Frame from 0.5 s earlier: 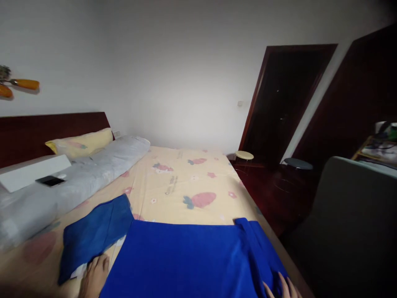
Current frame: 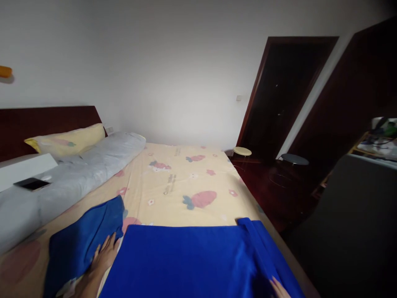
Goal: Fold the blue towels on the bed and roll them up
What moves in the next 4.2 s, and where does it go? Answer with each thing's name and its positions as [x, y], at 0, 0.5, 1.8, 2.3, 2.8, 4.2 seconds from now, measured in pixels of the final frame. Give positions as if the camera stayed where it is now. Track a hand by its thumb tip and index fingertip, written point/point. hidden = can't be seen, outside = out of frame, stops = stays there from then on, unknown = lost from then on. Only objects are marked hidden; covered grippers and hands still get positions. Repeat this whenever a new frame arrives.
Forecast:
left hand: [118, 242]/[115, 235] [123, 250]/[126, 238] [132, 243]/[129, 232] [122, 278]/[120, 261] [119, 273]/[117, 256] [164, 233]/[161, 222]

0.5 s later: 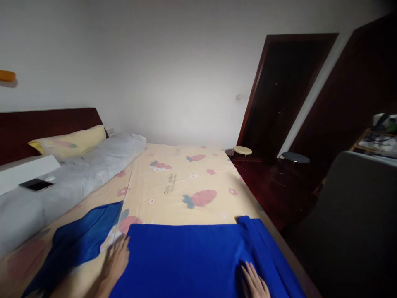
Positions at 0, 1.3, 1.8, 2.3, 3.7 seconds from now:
left hand: [125, 249]/[127, 237] [134, 241]/[130, 231] [124, 275]/[122, 259] [120, 271]/[119, 254] [164, 232]/[162, 221]

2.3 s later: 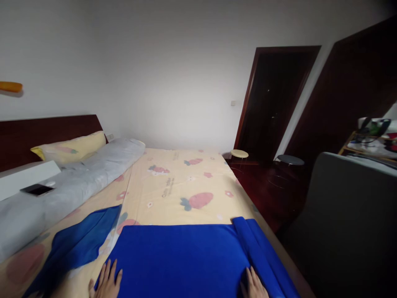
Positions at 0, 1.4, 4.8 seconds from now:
left hand: [118, 273]/[117, 257] [162, 234]/[159, 224] [183, 234]/[186, 225]
right hand: [239, 277]/[242, 265] [215, 234]/[219, 224] unknown

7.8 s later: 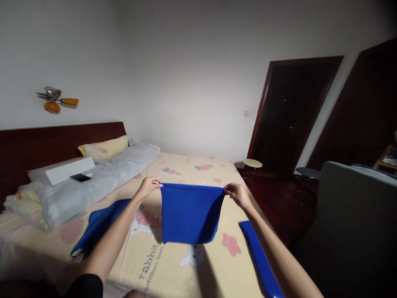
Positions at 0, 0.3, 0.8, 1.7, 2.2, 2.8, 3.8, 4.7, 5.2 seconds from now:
royal blue towel: [192, 213] [192, 205] [192, 196] [196, 247] [195, 252] [195, 252] [195, 252] [195, 252] [196, 247]
left hand: [164, 186]/[161, 184] [166, 184]/[162, 183] [171, 169]/[168, 173] [156, 277]/[164, 277] [170, 278]/[175, 272] [189, 276]/[195, 259] [180, 254]/[184, 240] [182, 228]/[184, 219] [178, 213]/[180, 213]
right hand: [223, 190]/[224, 190] [223, 187]/[222, 186] [216, 176]/[219, 178] unknown

